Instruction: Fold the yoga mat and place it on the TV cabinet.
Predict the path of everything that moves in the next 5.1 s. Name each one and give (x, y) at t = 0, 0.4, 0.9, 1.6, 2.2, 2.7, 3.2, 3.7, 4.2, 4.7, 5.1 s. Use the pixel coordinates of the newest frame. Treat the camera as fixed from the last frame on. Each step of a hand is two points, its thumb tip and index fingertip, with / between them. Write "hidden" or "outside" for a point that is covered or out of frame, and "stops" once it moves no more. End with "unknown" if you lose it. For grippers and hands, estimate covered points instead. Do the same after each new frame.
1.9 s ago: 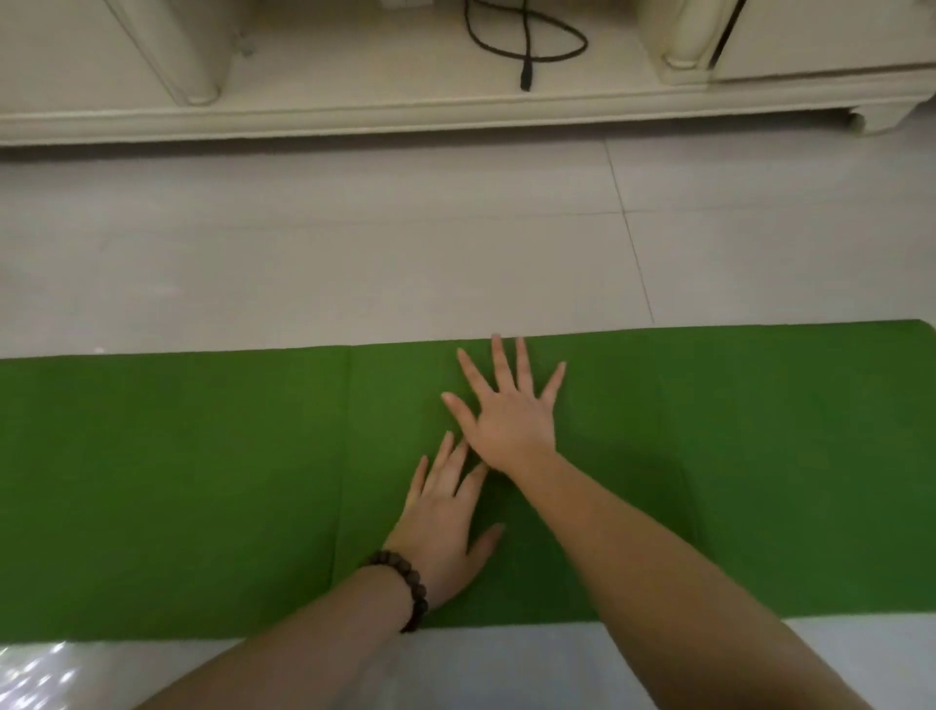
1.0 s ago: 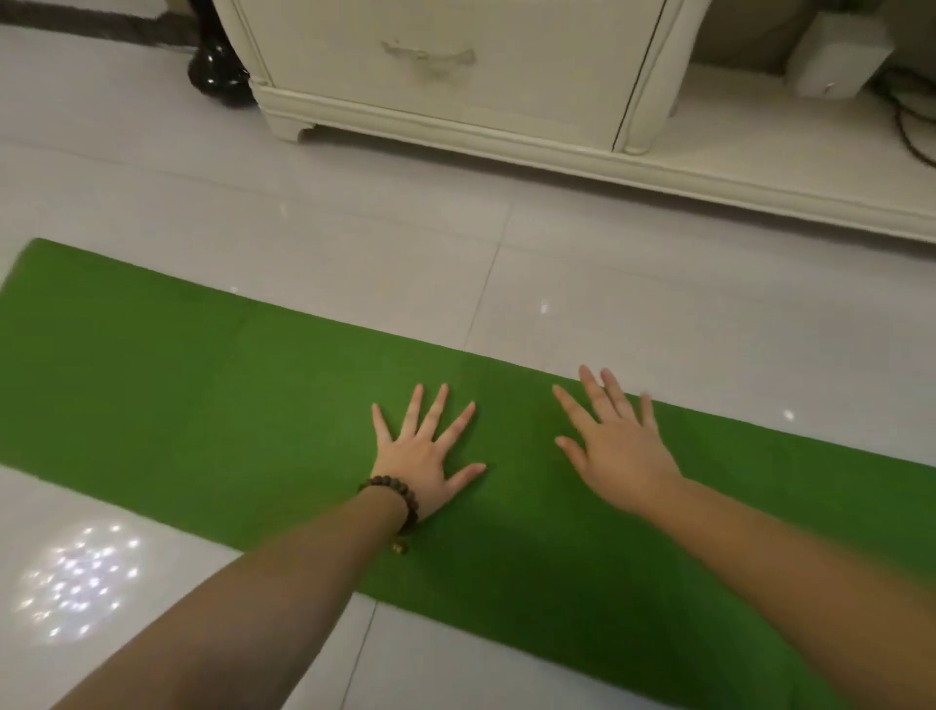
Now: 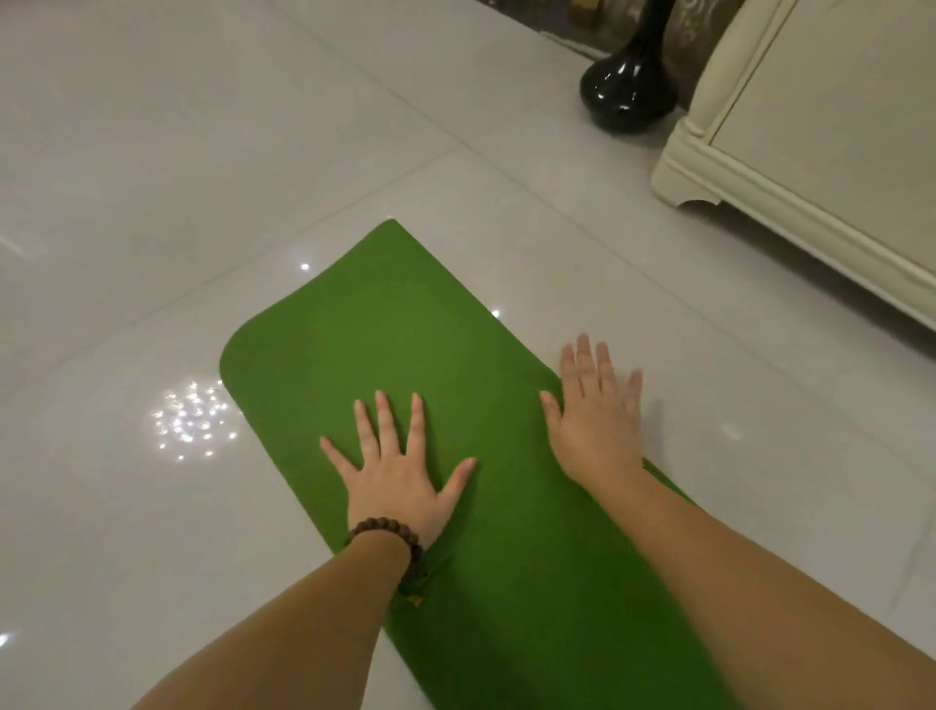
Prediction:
green yoga mat: (505, 527) (505, 527) (505, 527) (505, 527) (505, 527) (505, 527) outside outside outside outside outside
left hand: (473, 451)/(415, 390) (466, 452)/(418, 414) (464, 446)/(414, 391) outside/(642, 613) outside (424, 574)/(350, 502) (344, 494)/(306, 462) (495, 691)/(521, 619) outside/(500, 622) (493, 621)/(459, 572) outside/(556, 567)
right hand: (547, 385)/(571, 342) (409, 296)/(417, 254) (488, 424)/(496, 369) outside outside outside outside outside outside outside outside

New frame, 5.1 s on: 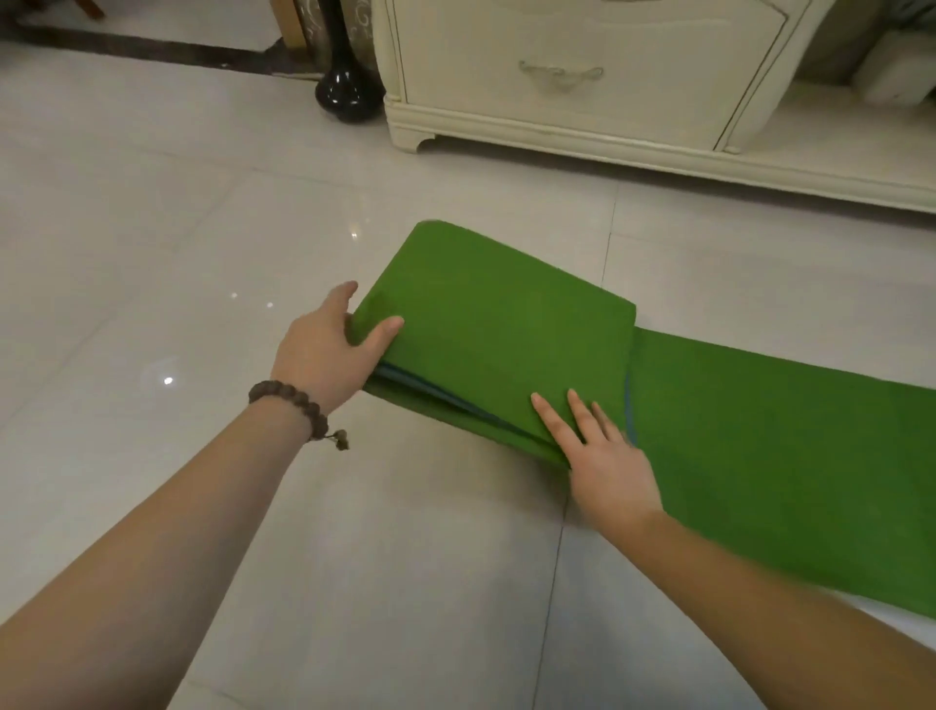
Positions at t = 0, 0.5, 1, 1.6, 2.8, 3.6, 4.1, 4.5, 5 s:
green yoga mat: (614, 388) (882, 383) outside outside outside (831, 403) outside outside outside
left hand: (404, 318)/(358, 283) (652, 411)/(678, 317) outside outside (807, 454)/(934, 441) (849, 499)/(864, 414) outside/(928, 218) outside outside
right hand: (587, 451)/(550, 388) (926, 340)/(845, 293) outside outside outside (859, 501)/(862, 446) outside outside outside

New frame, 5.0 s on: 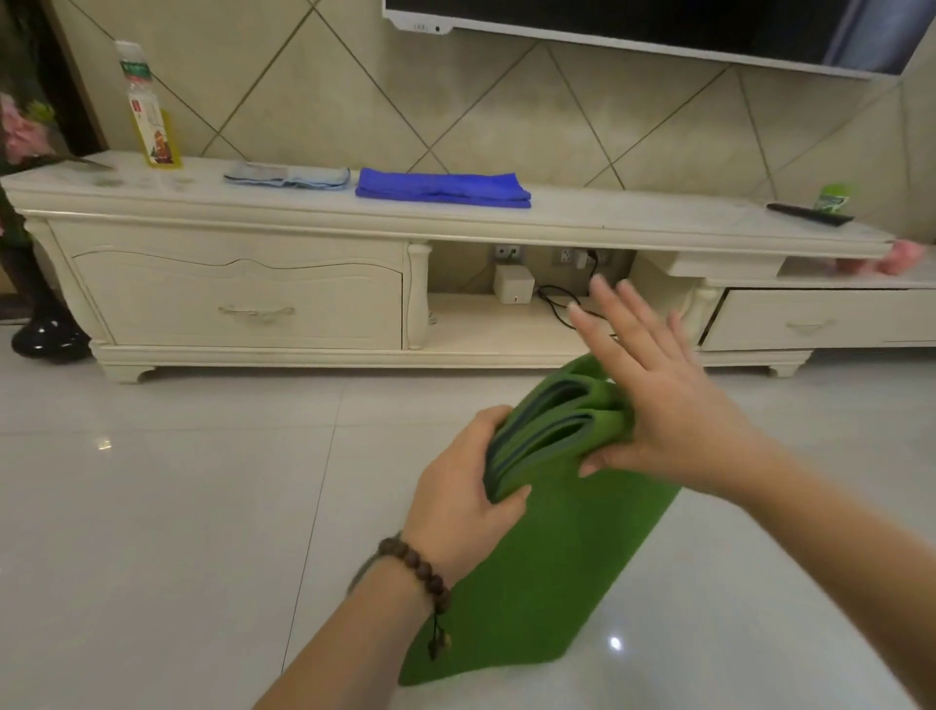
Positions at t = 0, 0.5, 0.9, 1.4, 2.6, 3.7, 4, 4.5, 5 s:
green yoga mat: (541, 527) (473, 573) (468, 586) (465, 585) (507, 598) (510, 610) stops
left hand: (533, 486)/(522, 412) (433, 528)/(436, 423) (427, 545)/(418, 456) (418, 554)/(425, 455) (431, 577)/(403, 532) (452, 539)/(431, 498) (454, 538)/(431, 498) (451, 571)/(435, 522) (440, 627)/(419, 571)
right hand: (575, 472)/(569, 306) (603, 537)/(613, 484) (548, 556)/(546, 422) (545, 555)/(532, 473) (591, 622)/(598, 587) (449, 522)/(443, 495) (534, 515)/(546, 490) (556, 577)/(569, 539) (562, 583)/(573, 543)

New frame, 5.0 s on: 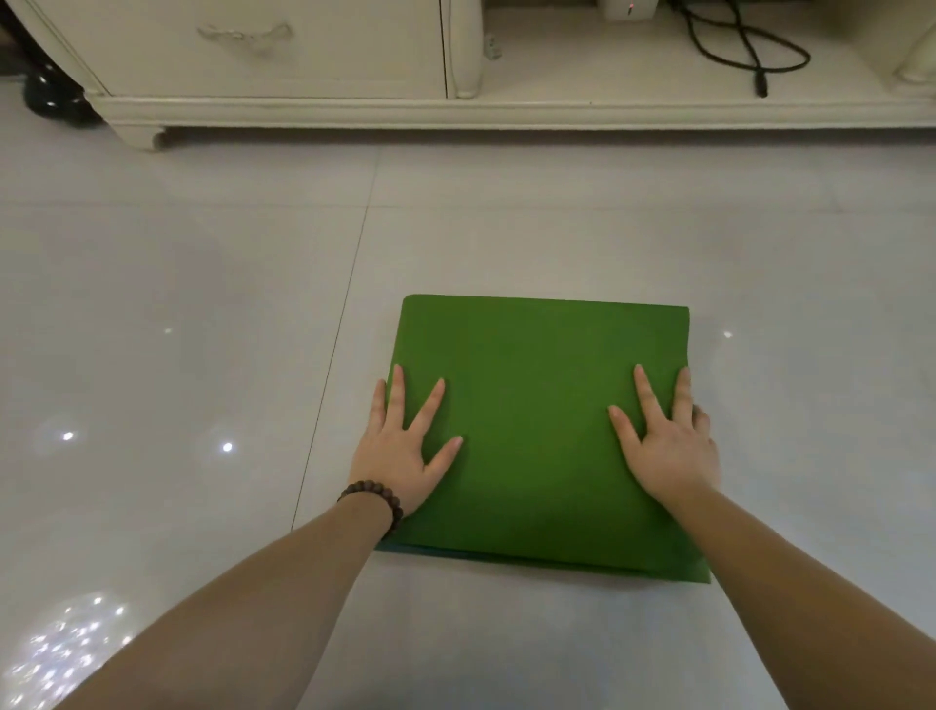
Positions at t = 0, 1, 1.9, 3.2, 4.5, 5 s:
green yoga mat: (541, 432) (527, 454) hidden hidden hidden outside
left hand: (460, 435)/(441, 376) (428, 402)/(411, 366) unknown
right hand: (615, 407)/(641, 365) (629, 443)/(704, 397) unknown

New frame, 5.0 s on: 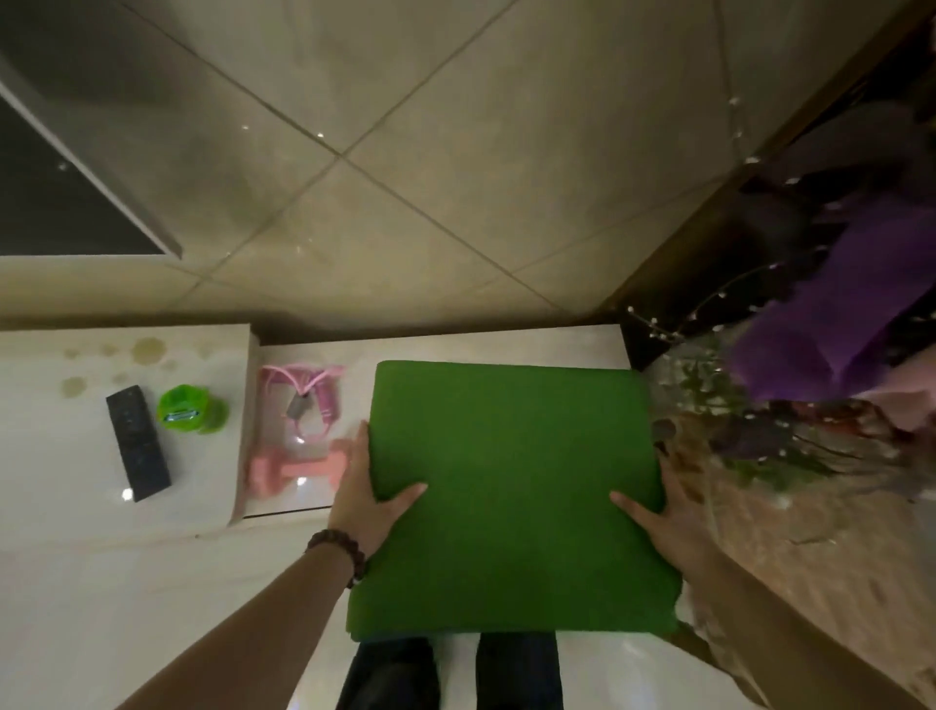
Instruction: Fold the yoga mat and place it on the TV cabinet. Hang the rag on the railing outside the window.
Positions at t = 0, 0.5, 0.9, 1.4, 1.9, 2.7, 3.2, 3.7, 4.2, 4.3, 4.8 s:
green yoga mat: (513, 495) (517, 400) (530, 406) stops
left hand: (427, 484)/(364, 419) (467, 409)/(417, 380) (480, 428)/(433, 395) (495, 367)/(469, 327) (495, 365)/(467, 330) (487, 441)/(466, 412) (490, 441)/(468, 406) (474, 449)/(431, 398) (363, 607)/(282, 483) (345, 648)/(265, 507) outside
right hand: (609, 493)/(649, 444) (579, 411)/(609, 375) (584, 413)/(620, 382) (489, 346)/(486, 321) (557, 347)/(569, 325) (573, 424)/(591, 397) (587, 430)/(606, 405) (591, 418)/(600, 380) (587, 506)/(590, 436) (583, 532)/(589, 459) outside/(599, 637)

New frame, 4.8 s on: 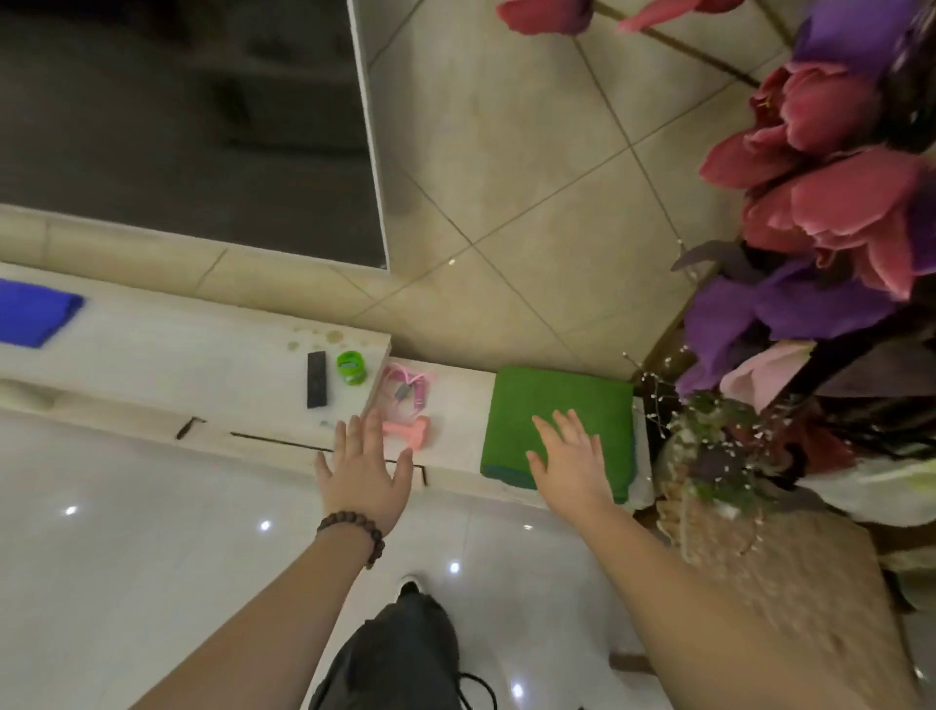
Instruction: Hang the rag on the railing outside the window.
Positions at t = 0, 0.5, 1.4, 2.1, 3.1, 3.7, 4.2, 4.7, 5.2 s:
left hand: (403, 446)/(371, 407) outside unknown
right hand: (533, 446)/(539, 410) outside/(470, 685) outside outside outside outside outside unknown

